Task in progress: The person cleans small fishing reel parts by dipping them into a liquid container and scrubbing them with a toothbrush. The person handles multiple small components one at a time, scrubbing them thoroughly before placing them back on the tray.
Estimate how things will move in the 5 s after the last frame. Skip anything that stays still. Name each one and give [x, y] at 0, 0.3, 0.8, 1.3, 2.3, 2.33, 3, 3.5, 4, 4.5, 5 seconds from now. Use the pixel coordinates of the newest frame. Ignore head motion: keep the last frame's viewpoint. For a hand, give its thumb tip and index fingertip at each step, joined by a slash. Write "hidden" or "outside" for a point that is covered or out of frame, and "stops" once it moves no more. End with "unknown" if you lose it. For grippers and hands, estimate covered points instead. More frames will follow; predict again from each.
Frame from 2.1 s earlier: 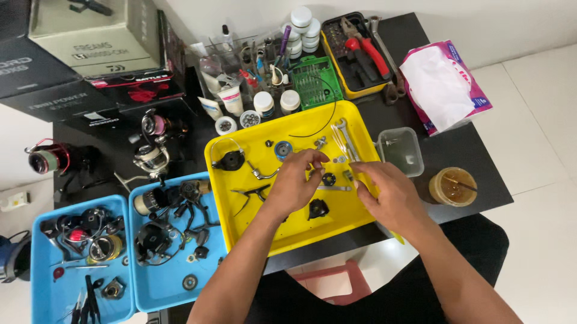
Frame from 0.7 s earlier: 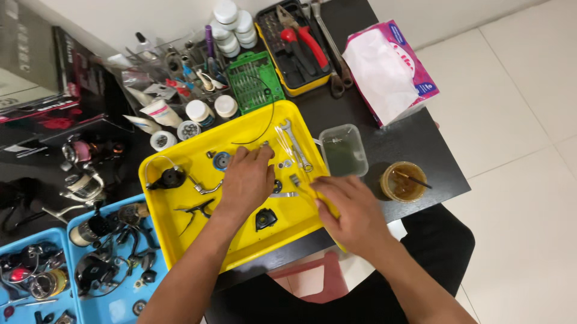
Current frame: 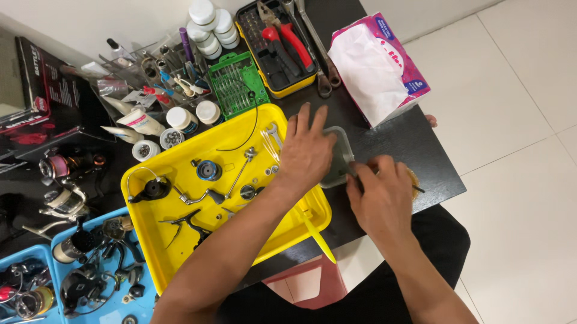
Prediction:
right hand: [348, 177]/[355, 168] [340, 178]/[347, 175] [337, 175]/[345, 176] [337, 177]/[346, 176] [336, 177]/[345, 176] [336, 177]/[345, 175] [341, 154]/[346, 146] [337, 149]/[339, 146] [342, 146]/[342, 146] [341, 148]/[343, 143] [346, 146]/[351, 147]

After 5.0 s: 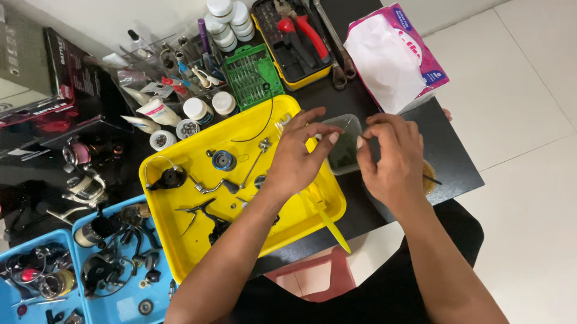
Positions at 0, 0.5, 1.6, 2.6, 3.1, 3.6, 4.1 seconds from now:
clear plastic container: [343, 144] [343, 144] [343, 144] [343, 144] [340, 144] [343, 182] [321, 250]
small metal bearing on a pin: [343, 131] [322, 139] hidden hidden hidden hidden hidden
left hand: [335, 134]/[338, 129] [313, 144]/[319, 130] [227, 182]/[233, 172] [212, 115]/[246, 91] [299, 131]/[300, 124] [302, 170]/[306, 147] [282, 252]/[292, 205]
right hand: [363, 137]/[368, 138] [352, 140]/[358, 142] [259, 160]/[257, 161] [288, 162]/[289, 148] [355, 144]/[365, 139] [359, 170]/[366, 174] [331, 224]/[332, 219]

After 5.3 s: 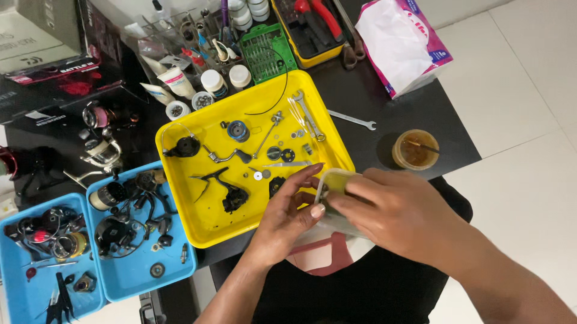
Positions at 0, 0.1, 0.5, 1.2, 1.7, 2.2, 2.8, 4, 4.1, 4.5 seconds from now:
clear plastic container: [345, 202] [345, 201] [339, 199] [349, 187] [347, 172] [372, 127] [363, 118] [358, 119] stops
small metal bearing on a pin: hidden hidden hidden hidden hidden [367, 121] [375, 120] [367, 106] [368, 106] [361, 110]
left hand: [320, 208]/[322, 169] [323, 206]/[323, 170] [317, 202]/[317, 166] [314, 186]/[327, 165] [320, 171]/[326, 151] [354, 112]/[354, 102] [350, 100]/[356, 96] [359, 117]/[357, 108] [361, 115]/[359, 108] [351, 113]/[351, 108]
right hand: [344, 207]/[332, 200] [352, 206]/[345, 208] [340, 208]/[339, 212] [332, 197]/[337, 195] [344, 174]/[340, 173] [372, 120]/[373, 115] [378, 118]/[378, 115] [378, 103]/[383, 96] [377, 104]/[382, 96] [378, 111]/[380, 102]

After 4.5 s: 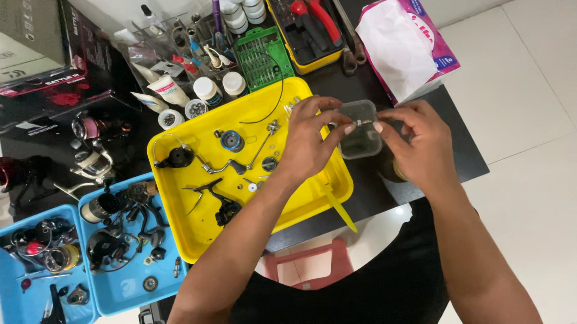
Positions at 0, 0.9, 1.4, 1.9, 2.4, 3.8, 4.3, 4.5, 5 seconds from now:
small metal bearing on a pin: [360, 122] [336, 126] [330, 125] [331, 128] [337, 135] [372, 126] [373, 123] [371, 121] [363, 116]
left hand: [348, 126]/[349, 121] [325, 127]/[329, 126] [318, 127]/[320, 127] [323, 131]/[324, 129] [329, 135]/[331, 133] [345, 125]/[344, 123] [348, 127]/[348, 125] [360, 131]/[361, 118] [363, 125]/[357, 120]
right hand: [377, 123]/[379, 114] [322, 190]/[329, 180] [325, 188]/[337, 179] [316, 189]/[331, 186] [334, 148]/[342, 118] [374, 126]/[375, 122] [377, 122]/[376, 119] [374, 122]/[376, 118] [370, 117]/[368, 116]

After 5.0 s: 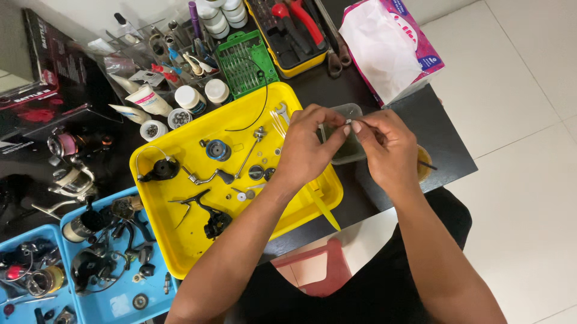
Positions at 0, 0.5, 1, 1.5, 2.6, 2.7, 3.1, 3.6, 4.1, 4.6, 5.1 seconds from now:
small metal bearing on a pin: [349, 121] [345, 136] [342, 134] [342, 132] [344, 135] stops
left hand: [349, 131]/[343, 125] [344, 143]/[339, 134] [341, 143]/[338, 134] [339, 140]/[337, 135] [345, 144]/[341, 132] [346, 143]/[341, 132] [344, 143]/[340, 132] stops
right hand: [355, 122]/[353, 121] [351, 136]/[350, 133] [358, 165]/[358, 133] [372, 166]/[373, 137] [367, 163]/[367, 136] [361, 163]/[359, 135] [366, 164]/[368, 138] [362, 168]/[365, 139] [364, 166]/[365, 135] [365, 165]/[365, 134] [357, 175]/[365, 138]

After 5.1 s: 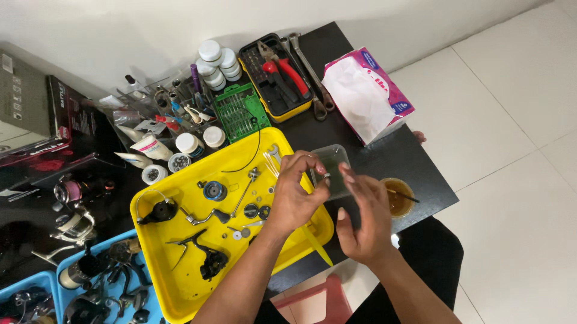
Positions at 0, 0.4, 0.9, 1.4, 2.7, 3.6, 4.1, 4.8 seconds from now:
left hand: [328, 184]/[324, 172] [326, 182]/[323, 172] [330, 183]/[327, 171] [331, 184]/[327, 173] [335, 185]/[330, 175] [336, 183]/[331, 172] stops
right hand: [341, 211]/[345, 178] [350, 205]/[348, 177] [345, 208]/[342, 182] [345, 210]/[345, 181] [349, 212]/[346, 181] [355, 205]/[353, 176] [352, 211]/[346, 178] [357, 213]/[357, 179]

